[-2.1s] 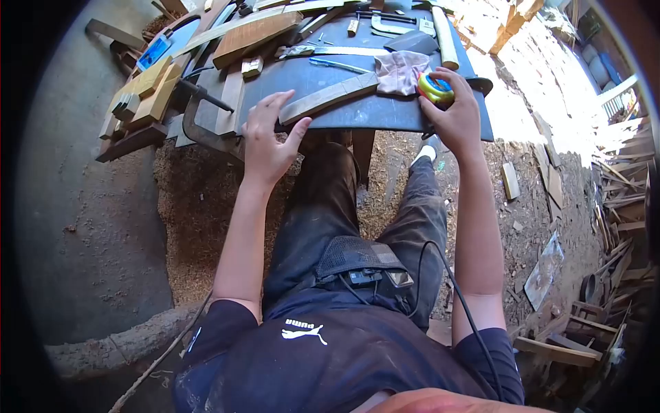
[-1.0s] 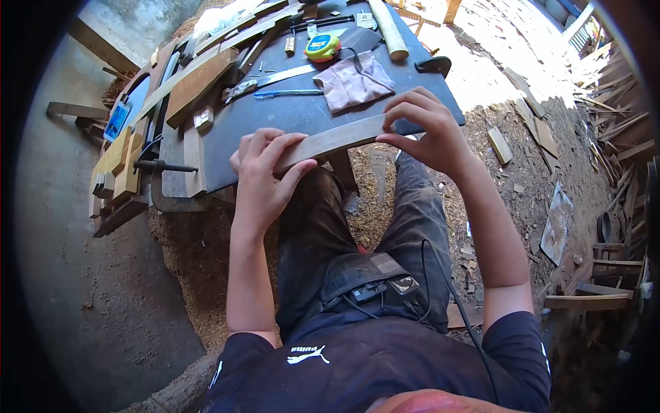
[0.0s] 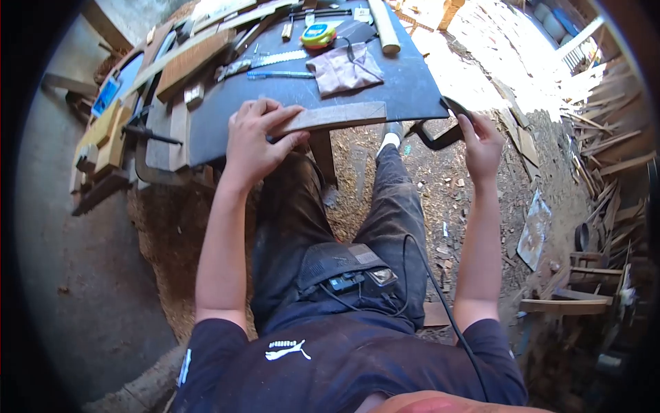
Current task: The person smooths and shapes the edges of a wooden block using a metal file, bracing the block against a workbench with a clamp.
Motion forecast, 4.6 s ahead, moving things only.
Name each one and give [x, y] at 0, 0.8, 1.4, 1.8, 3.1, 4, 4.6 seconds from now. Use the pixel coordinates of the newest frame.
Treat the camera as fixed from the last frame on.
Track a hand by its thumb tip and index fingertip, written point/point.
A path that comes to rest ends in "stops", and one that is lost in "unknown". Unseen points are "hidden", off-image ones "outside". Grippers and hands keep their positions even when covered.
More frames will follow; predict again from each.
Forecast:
long grey-brown wooden block: [330, 117] [304, 112] [301, 108] hidden hidden hidden hidden
black C-clamp: [443, 132] [369, 128] [382, 132] [376, 142] [373, 148] stops
left hand: [303, 135]/[296, 108] [294, 122]/[276, 93] [351, 156]/[354, 135] [364, 159]/[351, 145] [348, 153]/[340, 153] [352, 160]/[345, 140] [338, 162]/[349, 150]
right hand: [461, 119]/[462, 110] [374, 123]/[376, 110] [381, 122]/[381, 105] [352, 109]/[377, 111] [346, 114]/[360, 116] [352, 110]/[371, 113] [354, 107]/[370, 111]

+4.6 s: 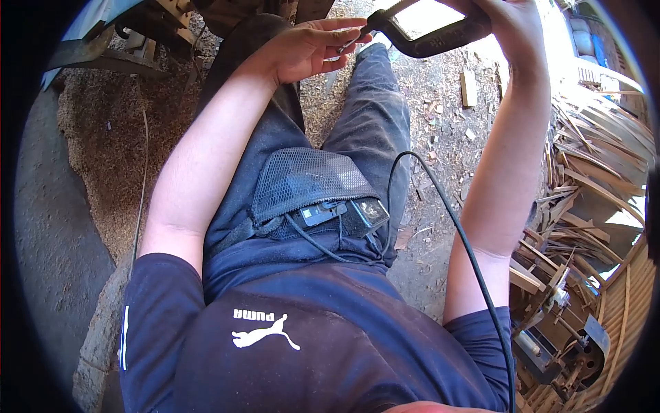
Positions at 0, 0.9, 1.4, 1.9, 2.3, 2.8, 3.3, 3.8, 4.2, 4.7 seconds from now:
black C-clamp: [437, 37] [444, 35] [440, 34] [441, 36] [442, 36] [441, 35] [445, 36] [453, 33] [434, 27] [415, 22]
left hand: [352, 35]/[365, 26] [345, 25]/[367, 25] [359, 21]/[373, 23] [368, 34]/[372, 23] [345, 24]/[369, 15] [352, 19]/[358, 24] [355, 18]/[362, 20] [370, 16]/[377, 24] [330, 14]/[344, 11] [324, 7]/[348, 12]

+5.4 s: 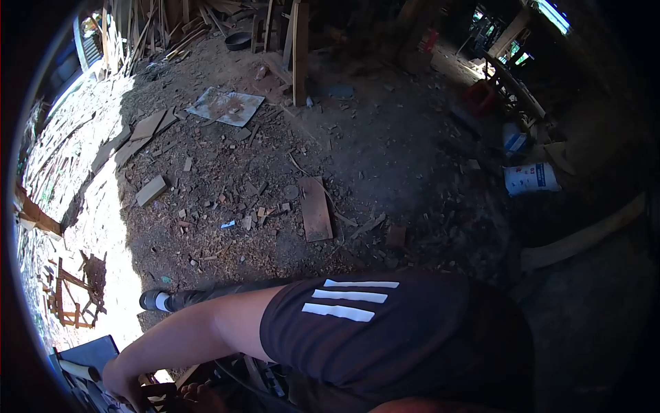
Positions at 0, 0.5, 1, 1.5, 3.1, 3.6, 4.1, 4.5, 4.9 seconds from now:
left hand: [182, 399]/[174, 387] [180, 409]/[172, 397] outside/[176, 399] [172, 401]/[169, 387] unknown

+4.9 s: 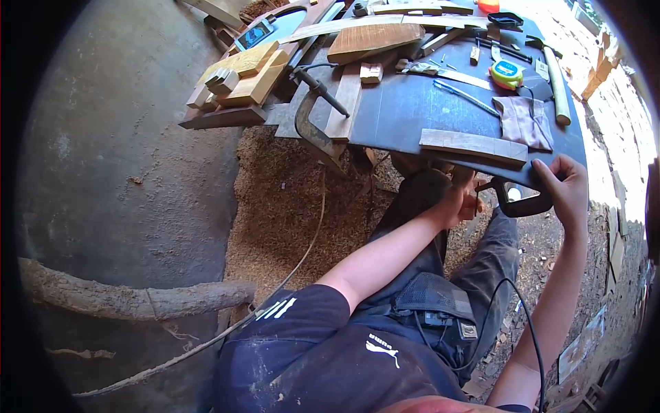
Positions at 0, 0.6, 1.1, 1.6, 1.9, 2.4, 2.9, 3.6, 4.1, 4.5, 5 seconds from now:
long grey-brown wooden block: [474, 147] [474, 147] [474, 147] [474, 147] [474, 147] [474, 147] [474, 147] [474, 147] [495, 151] [485, 160] [478, 157]
black C-clamp: [528, 203] [533, 203] [528, 206] [529, 206] [529, 205] [529, 206] [530, 205] [532, 206] [530, 202] [509, 194] [511, 204]
left hand: [468, 168]/[486, 185] [467, 163]/[481, 171] [484, 168]/[502, 187] [460, 161]/[480, 170] [486, 169]/[500, 178] [465, 170]/[481, 189] [485, 168]/[499, 177] [461, 173]/[463, 176] [497, 160]/[499, 139] [497, 172]/[499, 151] [469, 194]/[470, 181]
right hand: [537, 163]/[549, 180] [531, 166]/[546, 181] [534, 166]/[548, 180] [533, 164]/[548, 181] [532, 164]/[548, 181] [535, 162]/[548, 180] [532, 164]/[548, 180] [532, 166]/[546, 181] [535, 182]/[542, 182] [519, 172]/[527, 176] [515, 171]/[513, 159]

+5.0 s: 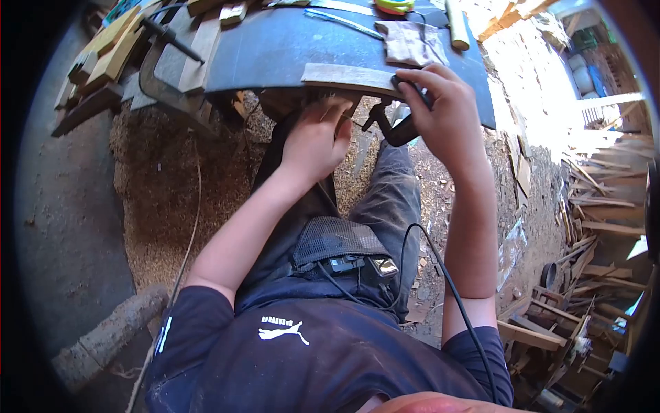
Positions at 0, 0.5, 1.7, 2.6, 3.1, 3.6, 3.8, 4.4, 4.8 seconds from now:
left hand: [351, 122]/[351, 109] [349, 125]/[339, 116] [345, 82]/[362, 93] [351, 91]/[377, 116] [368, 97]/[387, 127] [345, 88]/[367, 108] [364, 99]/[383, 136] [359, 90]/[382, 121] [372, 106]/[380, 117]

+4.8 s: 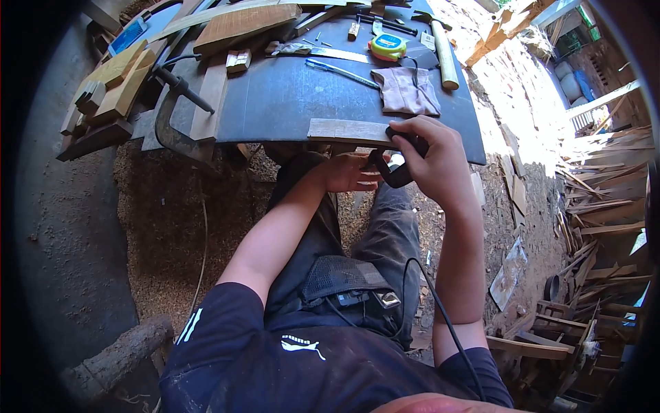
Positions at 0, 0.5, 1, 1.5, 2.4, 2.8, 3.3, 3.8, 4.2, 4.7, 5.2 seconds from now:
black C-clamp: [400, 170] [399, 172] [399, 170] [405, 166] [402, 155] [403, 141] [404, 141] [404, 139] [405, 139] [408, 155] [397, 159]
left hand: [370, 151]/[378, 161] [361, 147]/[374, 165] [346, 141]/[357, 144] [341, 127]/[364, 136] [366, 141]/[375, 130] [356, 147]/[364, 160] [371, 160]/[380, 160] [382, 174]/[386, 153] [342, 152]/[349, 143] [362, 168]/[378, 145] [364, 167]/[378, 152]
right hand: [400, 139]/[397, 126] [401, 139]/[399, 127] [399, 140]/[397, 127] [403, 139]/[403, 128] [402, 142]/[404, 134] [400, 143]/[400, 134] [400, 144]/[399, 136] [401, 142]/[400, 135] [402, 144]/[400, 136] [401, 137]/[401, 128] [403, 168]/[412, 157]

